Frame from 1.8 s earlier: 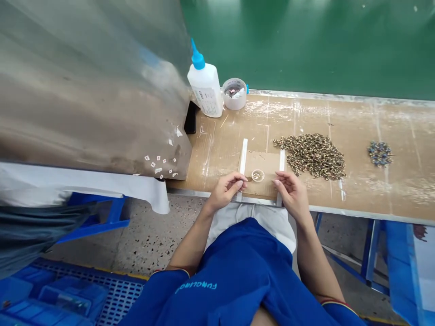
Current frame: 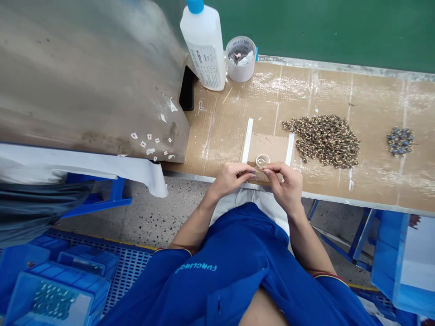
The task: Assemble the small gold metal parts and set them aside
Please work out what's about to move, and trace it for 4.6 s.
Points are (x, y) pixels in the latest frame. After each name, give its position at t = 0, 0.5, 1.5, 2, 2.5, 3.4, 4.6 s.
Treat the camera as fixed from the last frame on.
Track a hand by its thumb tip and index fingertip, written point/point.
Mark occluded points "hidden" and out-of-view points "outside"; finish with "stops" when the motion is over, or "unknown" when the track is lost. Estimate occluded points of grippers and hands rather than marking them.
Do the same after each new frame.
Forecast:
thin wooden stick: (260, 171) (264, 166) (267, 162) stops
small gold metal part: hidden hidden (291, 130) (314, 142) (265, 177) (259, 182) (260, 181)
left hand: (255, 175)/(257, 175) (255, 174)/(257, 175) (254, 174)/(255, 174) (256, 175)/(256, 177) (260, 180)/(257, 183) (257, 181)/(255, 187) (257, 179)/(254, 186)
right hand: (266, 169)/(261, 173) (269, 166)/(265, 169) (291, 132)/(288, 135) (311, 145)/(307, 144) (267, 177)/(266, 176) (259, 183)/(261, 187) (261, 180)/(262, 185)

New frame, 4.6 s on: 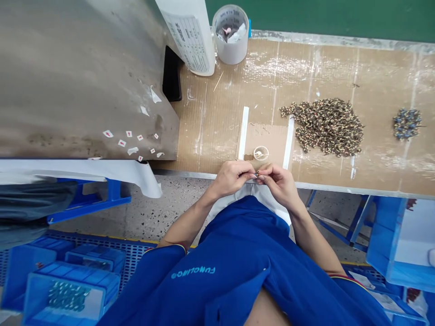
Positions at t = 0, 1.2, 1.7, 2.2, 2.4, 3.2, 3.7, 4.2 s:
small blue part: (256, 175) (399, 127) hidden hidden hidden hidden hidden hidden
small gold metal part: (258, 175) (402, 125) hidden hidden hidden hidden hidden hidden
small blue part: hidden hidden hidden (124, 203) (212, 181) (255, 169) stops
right hand: (259, 175)/(260, 179) (403, 128)/(402, 128) (398, 148)/(390, 150) (398, 151)/(398, 153) (385, 154)/(383, 157) (264, 152)/(257, 153) (267, 151)/(261, 155) (272, 160)/(265, 162)

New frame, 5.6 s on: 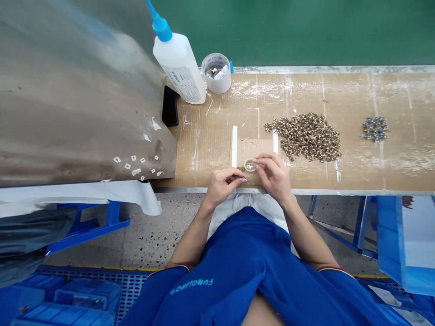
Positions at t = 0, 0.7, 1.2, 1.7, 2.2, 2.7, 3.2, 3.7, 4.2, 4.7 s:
small gold metal part: hidden (290, 158) (285, 159) (279, 172) (252, 177) (251, 179) (250, 181) (249, 181) (250, 177) (249, 181)
right hand: (257, 164)/(252, 162) (291, 158)/(287, 160) (287, 160)/(286, 165) (279, 173)/(278, 174) (251, 179)/(252, 179) (249, 181)/(252, 183) (249, 183)/(252, 186) (248, 182)/(252, 186) (249, 178)/(252, 181) (248, 182)/(250, 186)

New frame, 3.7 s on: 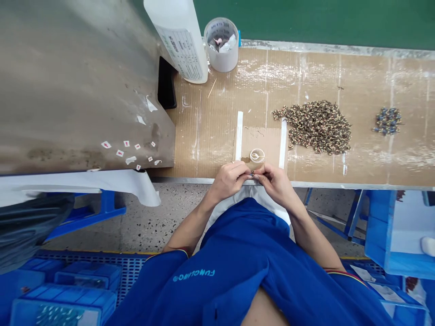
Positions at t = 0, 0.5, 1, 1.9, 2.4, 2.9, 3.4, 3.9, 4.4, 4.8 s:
small blue part: (251, 174) (253, 170) (251, 173) (284, 182) (386, 132) hidden hidden hidden hidden hidden
small gold metal part: (254, 173) (255, 169) (253, 173) (287, 181) (389, 131) hidden hidden hidden hidden hidden
small blue part: hidden hidden hidden hidden hidden hidden (222, 163) (242, 160) (248, 166) (247, 165)
right hand: (253, 174)/(256, 179) (254, 170)/(256, 173) (252, 173)/(254, 178) (291, 182)/(286, 184) (384, 129)/(379, 133) (377, 148)/(378, 151) (378, 151)/(375, 155) (375, 154)/(375, 155) (268, 158)/(267, 154) (264, 155)/(261, 155)

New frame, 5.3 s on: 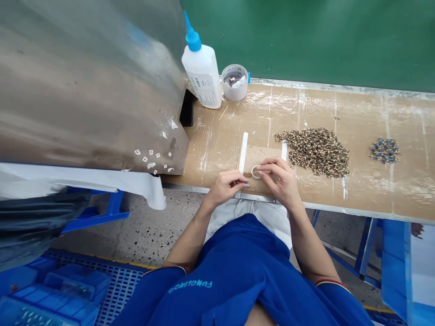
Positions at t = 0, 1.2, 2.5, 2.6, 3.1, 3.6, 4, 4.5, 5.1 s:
thin wooden stick: (259, 172) (263, 179) (259, 181) (258, 180) (262, 174) stops
small gold metal part: hidden hidden hidden hidden hidden hidden hidden (290, 169) (274, 184)
right hand: (261, 170)/(257, 172) (278, 174)/(276, 175) (260, 181)/(257, 181) (261, 181)/(257, 181) (269, 175)/(268, 175) (264, 171)/(259, 172) (293, 168)/(290, 163) (293, 168)/(288, 169) (274, 183)/(271, 182)

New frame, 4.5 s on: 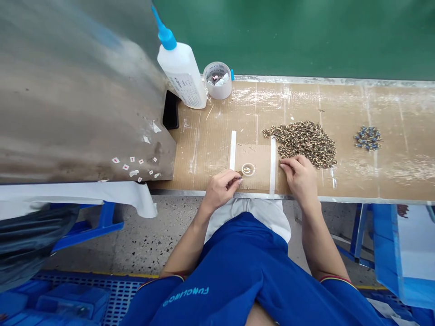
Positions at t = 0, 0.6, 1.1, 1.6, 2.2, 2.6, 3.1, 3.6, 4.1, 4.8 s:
small gold metal part: (279, 164) (264, 180) (248, 183) stops
right hand: (282, 163)/(278, 165) (264, 180)/(261, 179) (247, 185)/(247, 186) stops

